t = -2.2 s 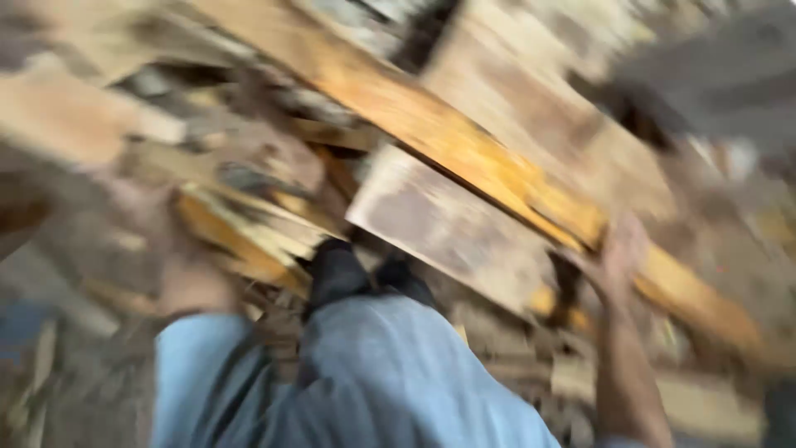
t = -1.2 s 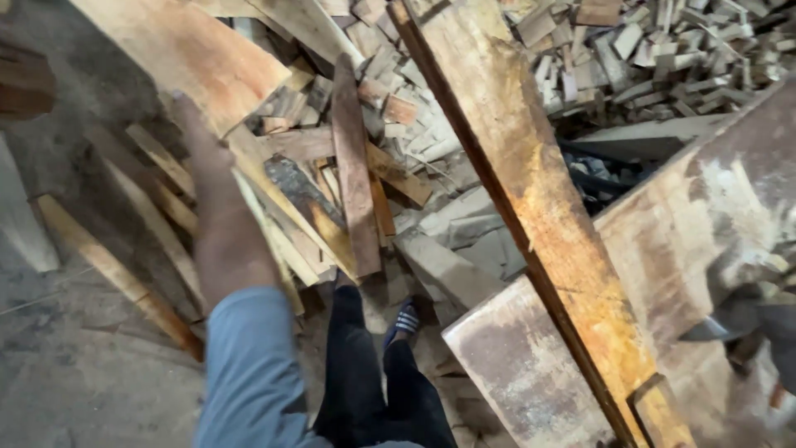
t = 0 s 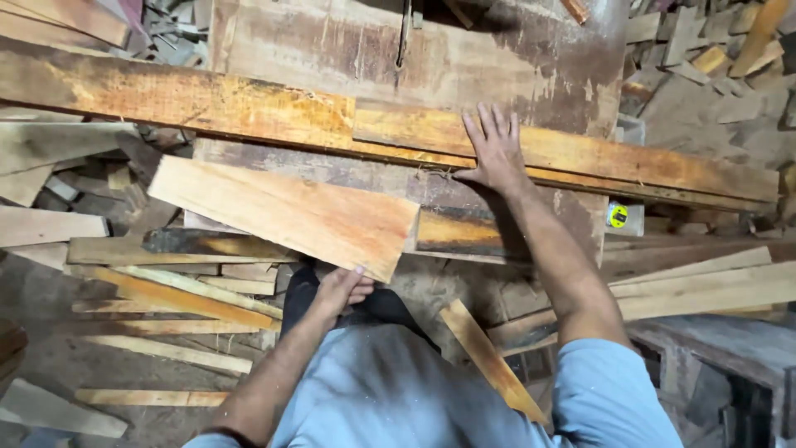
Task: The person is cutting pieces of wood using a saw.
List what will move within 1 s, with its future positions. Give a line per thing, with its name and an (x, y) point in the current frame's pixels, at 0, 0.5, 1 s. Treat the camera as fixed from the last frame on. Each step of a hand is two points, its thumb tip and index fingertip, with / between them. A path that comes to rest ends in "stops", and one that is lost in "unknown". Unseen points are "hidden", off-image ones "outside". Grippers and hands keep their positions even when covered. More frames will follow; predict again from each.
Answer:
wide tapered pale plank: (286, 214) (345, 235) (345, 235)
stack of long yellow planks: (373, 128) (421, 158) (400, 173)
right hand: (455, 177)/(467, 112) (488, 189)/(499, 138) (470, 196)/(485, 155)

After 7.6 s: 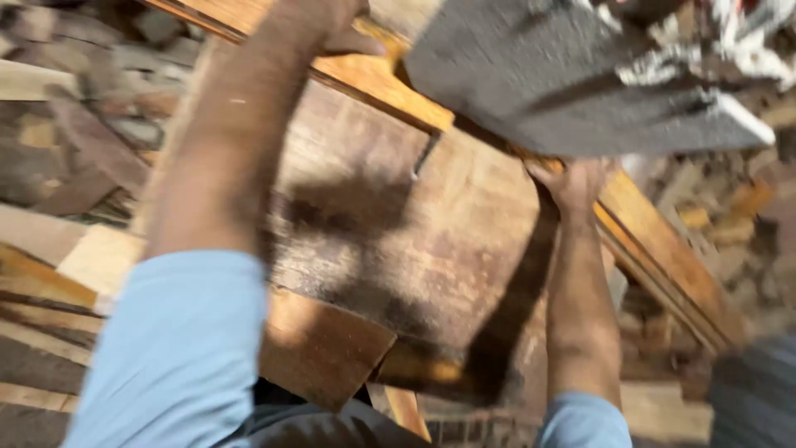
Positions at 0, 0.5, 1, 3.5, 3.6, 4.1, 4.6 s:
stack of long yellow planks: (647, 249) (627, 237) (597, 184) (569, 252) (578, 256) (555, 259) (559, 290)
stack of orange-yellow cut planks: (348, 62) (263, 50) (253, 30) (258, 30) (274, 48) (273, 55) (277, 38)
left hand: (381, 63)/(363, 13) (355, 80)/(317, 65) (329, 167)/(243, 171) (359, 177)/(322, 174) (368, 173)/(335, 172) (365, 165)/(322, 163) (361, 158)/(320, 161)
right hand: (526, 167)/(570, 129) (527, 153)/(579, 112) (523, 133)/(577, 85) (622, 254)/(615, 267) (616, 258)/(609, 271) (595, 272)/(579, 287) (586, 250)/(584, 238)

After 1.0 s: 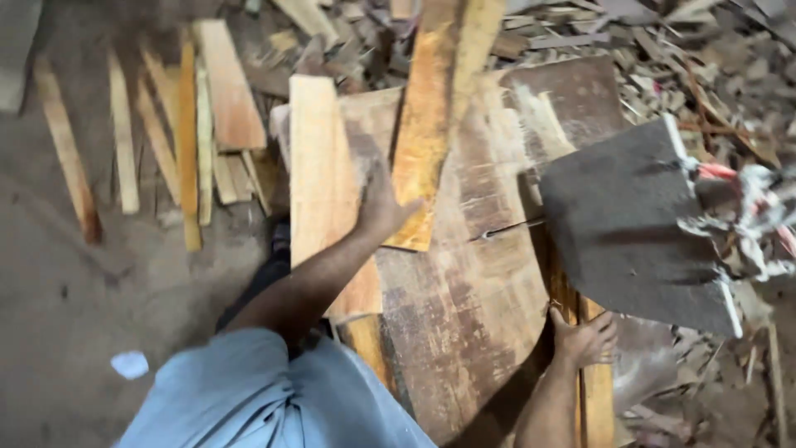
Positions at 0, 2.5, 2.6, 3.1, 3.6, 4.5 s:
stack of long yellow planks: (585, 361) (529, 392) (528, 413) (506, 405) (504, 406) (449, 204)
stack of orange-yellow cut planks: (433, 106) (435, 108) (433, 125) (429, 127) (440, 121) (469, 111)
left hand: (422, 194)/(375, 149) (433, 217)/(411, 196) (439, 222)/(417, 205) (443, 214)/(418, 190) (445, 208)/(417, 189) (441, 161)/(433, 184)
right hand: (549, 302)/(610, 303) outside outside outside (534, 422)/(538, 416) (453, 166)/(459, 177)

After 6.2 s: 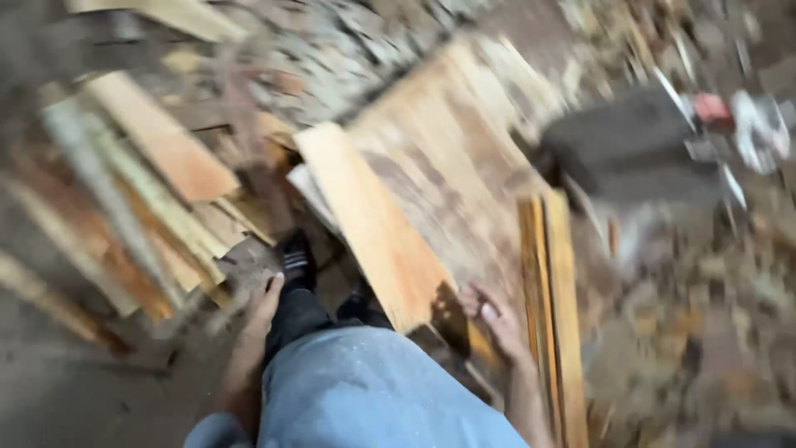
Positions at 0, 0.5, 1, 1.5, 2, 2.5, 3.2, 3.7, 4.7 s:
wide tapered pale plank: (373, 230) (418, 262) (638, 400) (638, 400) (638, 400) (531, 345) (513, 344) outside outside
stack of long yellow planks: (553, 330) (591, 423) (610, 427) (620, 412) (591, 406) (583, 402) (610, 443) outside outside
left hand: (280, 275)/(276, 274) (373, 281)/(371, 277) (491, 336)/(485, 311) (567, 386)/(544, 363) (508, 354)/(491, 331) (420, 314)/(410, 307) (394, 298)/(364, 277) (522, 322)/(511, 308) outside
right hand: (478, 319)/(468, 297) (609, 430)/(606, 421) (594, 427)/(584, 422) (604, 416)/(599, 415) (591, 420)/(588, 416) (591, 397)/(582, 387) outside outside outside

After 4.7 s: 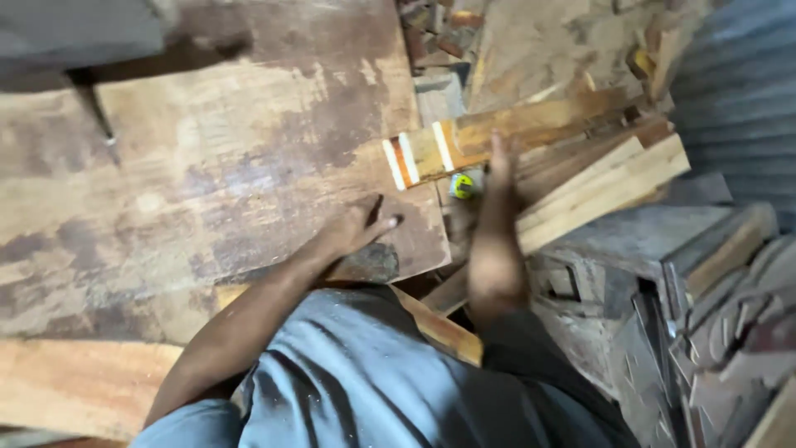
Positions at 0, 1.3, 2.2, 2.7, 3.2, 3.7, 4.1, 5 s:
wide tapered pale plank: (75, 386) outside outside outside outside outside outside outside
stack of long yellow planks: (510, 131) (373, 133) stops
short black-edged yellow board: (354, 264) (189, 308) hidden hidden hidden hidden hidden hidden
left hand: (391, 220)/(371, 191) outside outside (118, 375)/(142, 369) (119, 306)/(160, 304) (112, 296)/(153, 297) (109, 295)/(147, 295) (114, 303)/(154, 300)
right hand: (496, 133)/(516, 135) (168, 350)/(142, 307) (197, 396)/(198, 366) (155, 348)/(163, 308) (170, 268)/(176, 234) (166, 258)/(175, 224) (161, 256)/(171, 222) (169, 263)/(178, 227)

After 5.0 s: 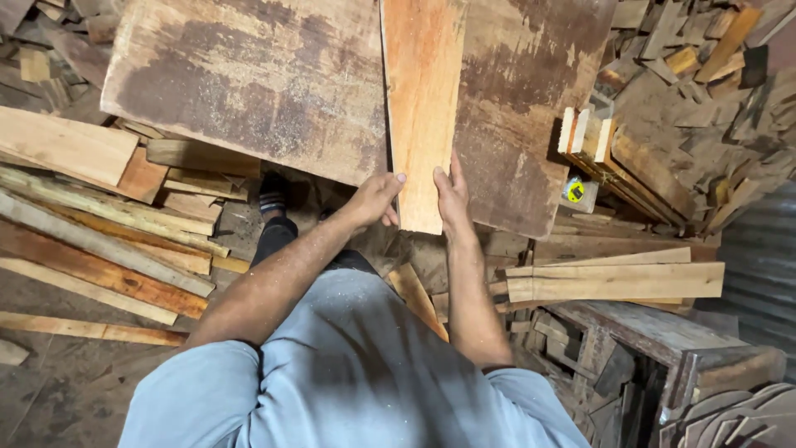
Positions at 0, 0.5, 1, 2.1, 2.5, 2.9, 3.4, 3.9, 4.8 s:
wide tapered pale plank: (423, 106) (426, 113) (426, 110) (428, 99) (430, 84) (424, 93) (425, 92) (427, 76) (240, 116)
left hand: (403, 174)/(409, 189) (403, 178)/(408, 194) (404, 177)/(406, 195) (403, 159)/(407, 179) (400, 142)/(402, 159) (398, 154)/(401, 174) (399, 152)/(402, 173) (401, 133)/(403, 154) (292, 195)/(281, 176)
right hand: (437, 169)/(449, 148) (437, 174)/(450, 155) (438, 173)/(450, 152) (438, 155)/(452, 135) (436, 141)/(448, 120) (432, 151)/(445, 131) (434, 149)/(447, 127) (435, 128)/(448, 108) (309, 193)/(307, 158)

